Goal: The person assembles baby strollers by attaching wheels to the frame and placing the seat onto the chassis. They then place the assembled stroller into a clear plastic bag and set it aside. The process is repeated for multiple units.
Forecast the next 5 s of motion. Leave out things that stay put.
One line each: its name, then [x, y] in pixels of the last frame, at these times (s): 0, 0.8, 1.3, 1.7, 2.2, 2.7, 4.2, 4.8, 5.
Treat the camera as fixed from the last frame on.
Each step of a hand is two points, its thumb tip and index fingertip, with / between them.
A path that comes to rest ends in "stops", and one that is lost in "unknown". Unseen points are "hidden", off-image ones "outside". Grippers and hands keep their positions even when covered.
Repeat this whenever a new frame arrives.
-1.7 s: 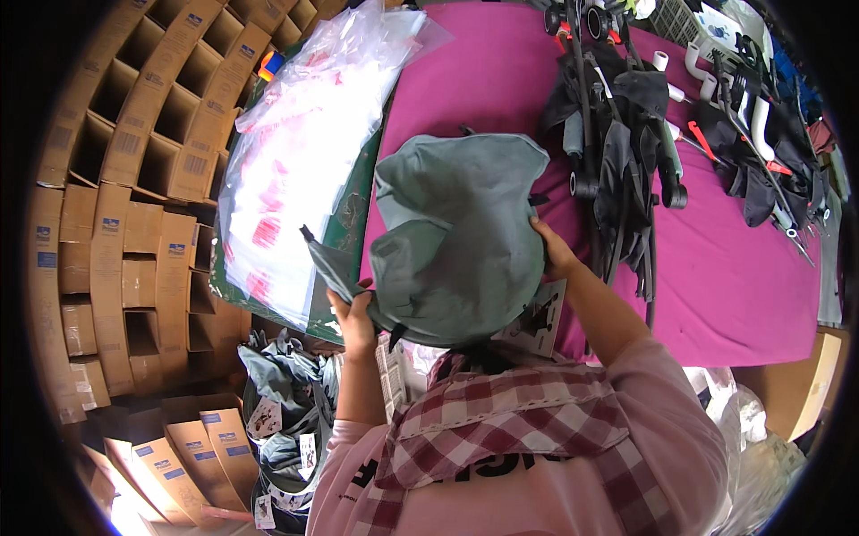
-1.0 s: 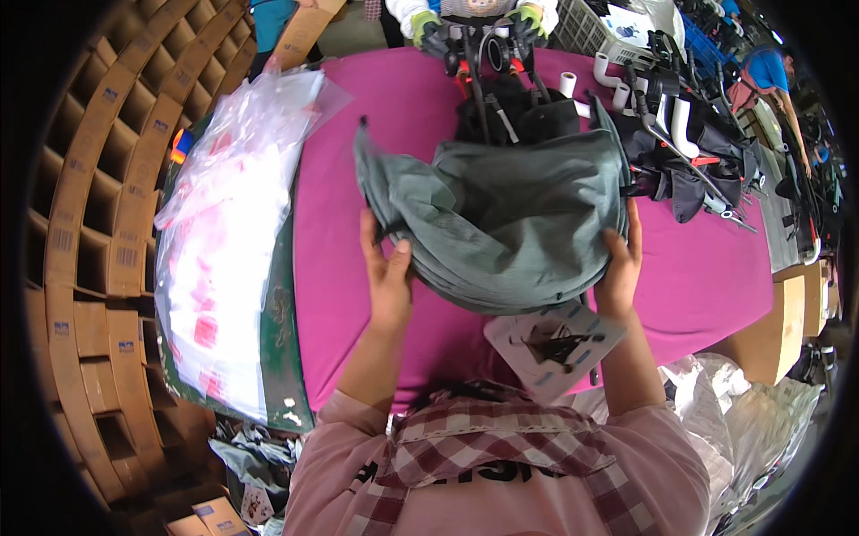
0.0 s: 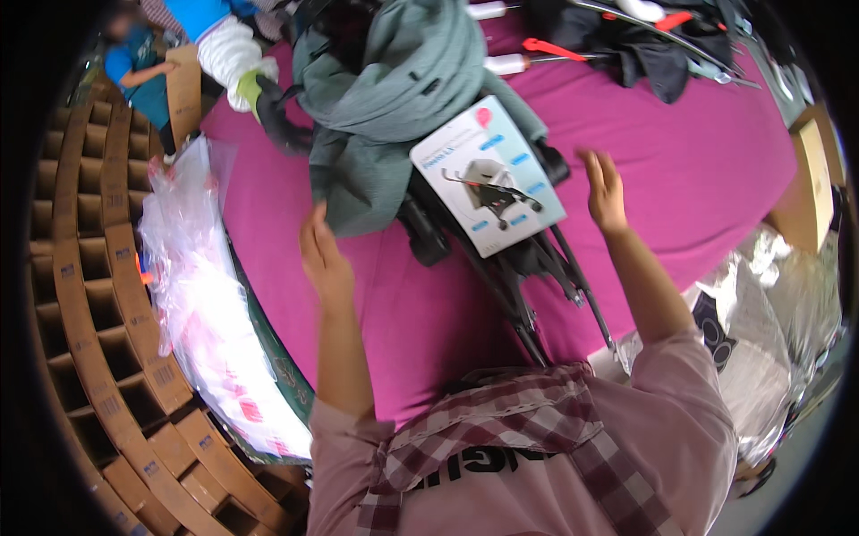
black double wheel unit: hidden hidden [718, 328] [720, 329] [693, 376] [693, 384] [648, 377] [699, 365] [698, 368]
double wheel unit with silver spokes: hidden [705, 374] [705, 374] [705, 374] [697, 370] [688, 363] [243, 321] stops
large white woven sack: hidden [722, 359] [687, 352] [687, 352] [687, 352] [687, 352] [716, 352] [714, 317] [714, 317]
left hand: [319, 224]/[325, 205] [599, 355]/[623, 352] [680, 363]/[682, 360] [684, 366]/[686, 359] [684, 381]/[686, 366] [684, 386]/[690, 354] [640, 369]/[651, 341] [693, 363]/[695, 347] [694, 368]/[696, 350]
right hand: [589, 160]/[578, 153] [676, 379]/[683, 375] [692, 368]/[705, 366] [707, 332]/[714, 324] [709, 373]/[711, 380] [722, 381]/[720, 373] [693, 347]/[696, 340] [685, 356]/[688, 347] [663, 366]/[663, 359]

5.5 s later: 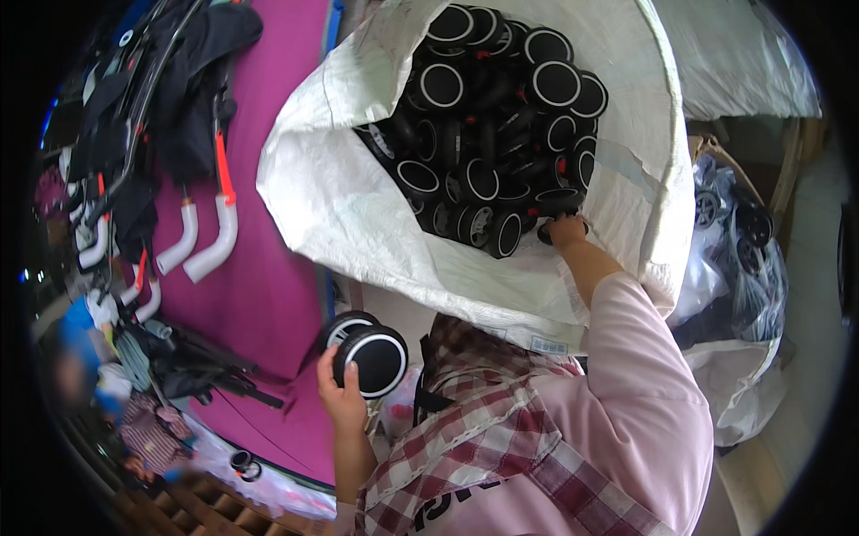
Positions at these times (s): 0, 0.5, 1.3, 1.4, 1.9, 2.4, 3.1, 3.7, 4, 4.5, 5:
folded black stroller frame: [188, 368] [188, 368] [188, 368] [188, 368] [188, 368] [197, 371] [215, 378] [209, 365] [206, 358] [205, 365] [206, 368]
black double wheel unit: [365, 354] [363, 432] [241, 432] [236, 423] [228, 403] [249, 411] [267, 435] stops
black double wheel unit: [560, 214] [373, 178] [228, 355] [244, 342] [250, 334] [239, 347] [266, 395] [258, 389] [259, 387] [250, 402] hidden
clear plastic bag with red print: hidden hidden [282, 476] [282, 476] [282, 476] [282, 476] [282, 476] [301, 479] [296, 468] [299, 456] [305, 466]
left hand: [350, 364]/[336, 347] [370, 439]/[354, 430] [261, 441]/[266, 417] [259, 425]/[265, 403] [240, 394]/[240, 396] [270, 412]/[266, 412] [280, 427]/[275, 418] [295, 473]/[292, 480] [286, 451]/[281, 458] [289, 446]/[286, 449] [319, 459]/[314, 458]
right hand: [555, 234]/[553, 226] [403, 232]/[383, 224] [239, 394]/[236, 384] [232, 375]/[225, 368] [222, 352]/[216, 336] [209, 357]/[183, 345] [260, 417]/[237, 405] [262, 421]/[249, 416] [261, 420]/[250, 413] [245, 431]/[233, 428] [250, 452]/[247, 454]

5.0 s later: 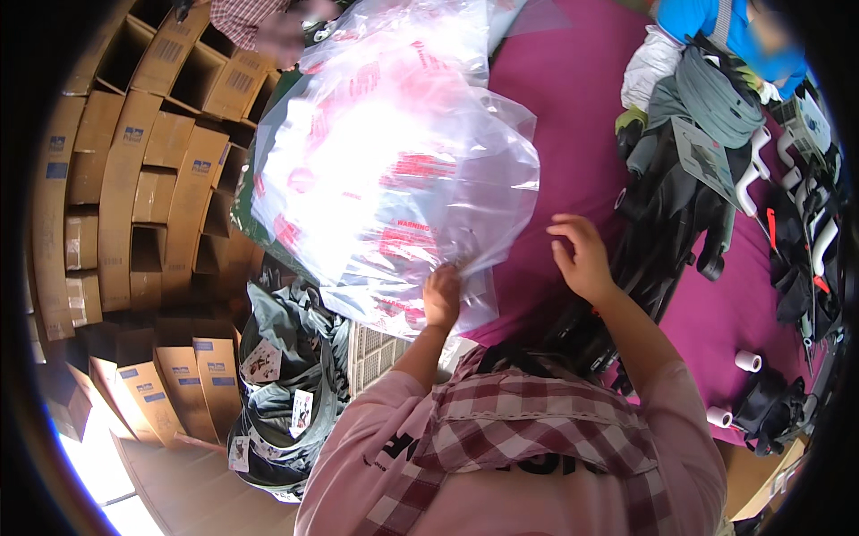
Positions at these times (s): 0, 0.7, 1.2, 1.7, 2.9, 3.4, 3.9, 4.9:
clear plastic bag with red print: [416, 201] [386, 209] [395, 299] [412, 276] [452, 441] [466, 412] [470, 448] [372, 445]
left hand: [457, 282]/[457, 272] [365, 238]/[381, 233] [402, 349]/[397, 347] [416, 328]/[409, 321] [404, 473]/[415, 460] [421, 434]/[410, 425] [448, 521]/[459, 526] [354, 488]/[330, 472]
right hand: [558, 244]/[555, 230] [518, 198]/[516, 203] [482, 149]/[486, 152] [481, 253]/[484, 252] [487, 443]/[477, 439] [549, 408]/[542, 408] [452, 370]/[436, 365] [373, 455]/[374, 449]

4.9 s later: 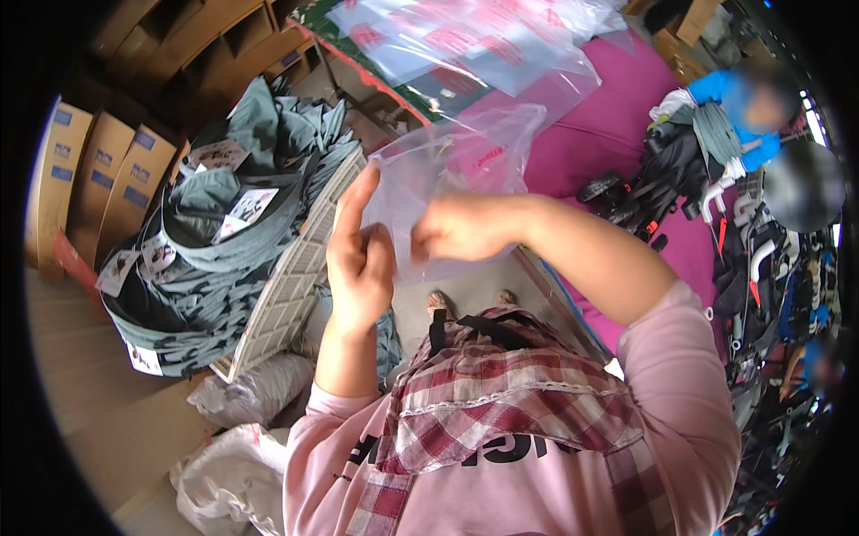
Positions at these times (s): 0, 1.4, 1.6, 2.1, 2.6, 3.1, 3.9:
clear plastic bag with red print: [450, 174] [648, 176] [662, 171] [643, 156] [643, 148] [616, 150] [628, 164]
left hand: [376, 241]/[372, 181] [654, 98]/[652, 93] [685, 96]/[678, 84] [617, 114]/[604, 115] [706, 94]/[699, 94] [633, 93]/[624, 84] [651, 65]/[647, 65]
right hand: [442, 190]/[437, 191] [666, 226]/[664, 221] [688, 204]/[686, 202] [672, 234]/[642, 230] [669, 203]/[662, 207] [650, 194]/[638, 193] [703, 219]/[691, 220]

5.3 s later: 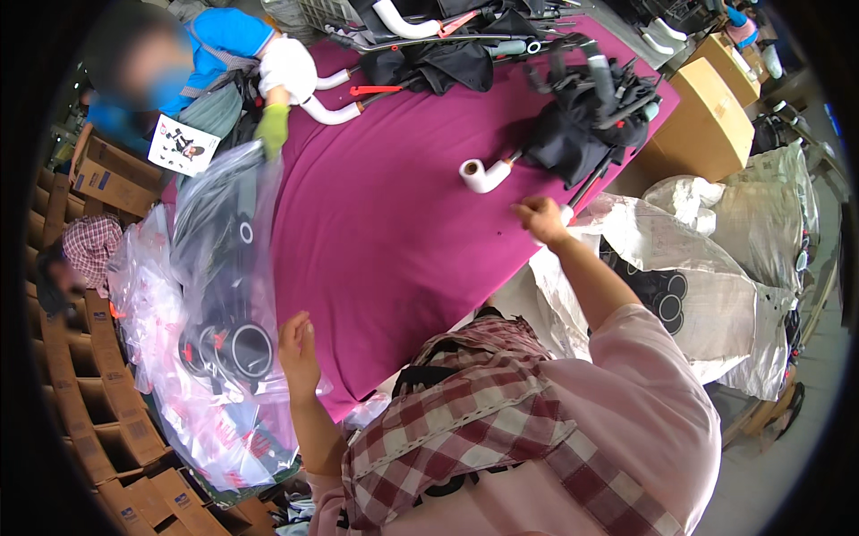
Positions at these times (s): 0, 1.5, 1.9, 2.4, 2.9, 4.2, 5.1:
grey-green stroller canopy: [215, 114] [215, 114] [215, 114] [215, 114] [221, 164] [172, 206] [172, 206]
folded black stroller frame: [221, 241] [221, 241] [221, 241] [221, 241] [247, 252] [221, 276] [221, 276]
black double wheel unit: [199, 351] [199, 351] [199, 351] [199, 351] [230, 351] [259, 358] [259, 358]
black double wheel unit: [246, 351] [246, 351] [246, 351] [246, 351] [284, 340] [275, 235] [275, 235]
clear plastic bag with red print: [228, 268] [228, 268] [228, 268] [228, 268] [252, 270] [234, 286] [234, 286]
folded black stroller frame: [580, 121] [513, 199] [513, 216] [519, 220] [472, 175] [416, 217] [301, 258]
left hand: [310, 322]/[308, 312] [412, 219]/[417, 215] [330, 317]/[322, 302] [393, 359]/[388, 351] [319, 316]/[306, 313] [350, 273]/[351, 266] [331, 449]/[322, 450]
right hand: [509, 209]/[513, 217] [408, 327]/[420, 319] [607, 169]/[618, 168] [615, 182]/[608, 186] [560, 241]/[560, 255] [585, 269]/[590, 293] [381, 211]/[385, 194]

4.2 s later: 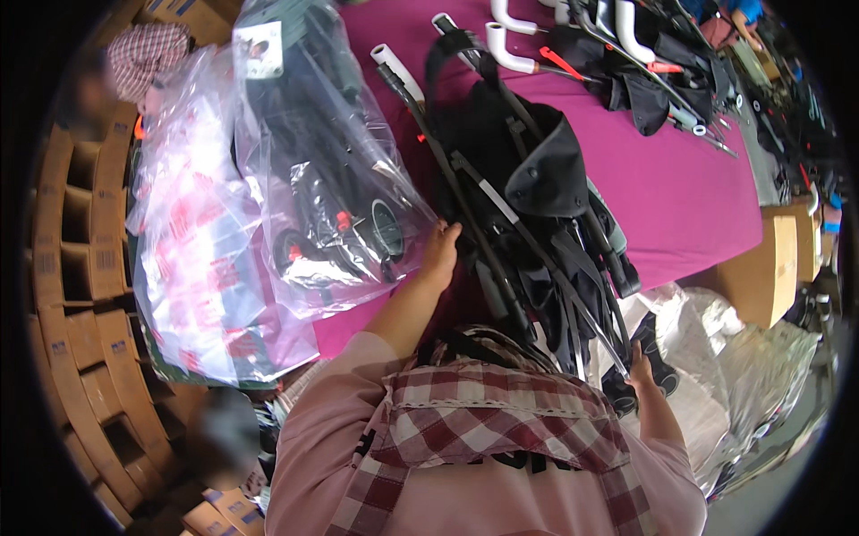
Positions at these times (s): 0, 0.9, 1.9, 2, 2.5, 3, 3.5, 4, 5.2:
folded black stroller frame: [523, 201] [404, 224] [207, 533] stops
grey-green stroller canopy: hidden [270, 503] [258, 522] [218, 505] [285, 268] [319, 281] [259, 313] [357, 316] [417, 64]
left hand: [458, 224]/[456, 215] [322, 379]/[308, 375] [246, 505]/[249, 512] [224, 493]/[218, 498] [304, 398]/[281, 388] [376, 350]/[375, 326] [203, 408]/[207, 343] [258, 318]/[249, 276] [398, 156]/[386, 130]
right hand: [635, 339]/[623, 358] [531, 189]/[538, 174] [300, 407]/[298, 402] [283, 404]/[276, 395] [430, 266]/[427, 242] [413, 276]/[431, 213] [431, 272]/[451, 208] [559, 404]/[637, 358] [575, 130]/[572, 122]

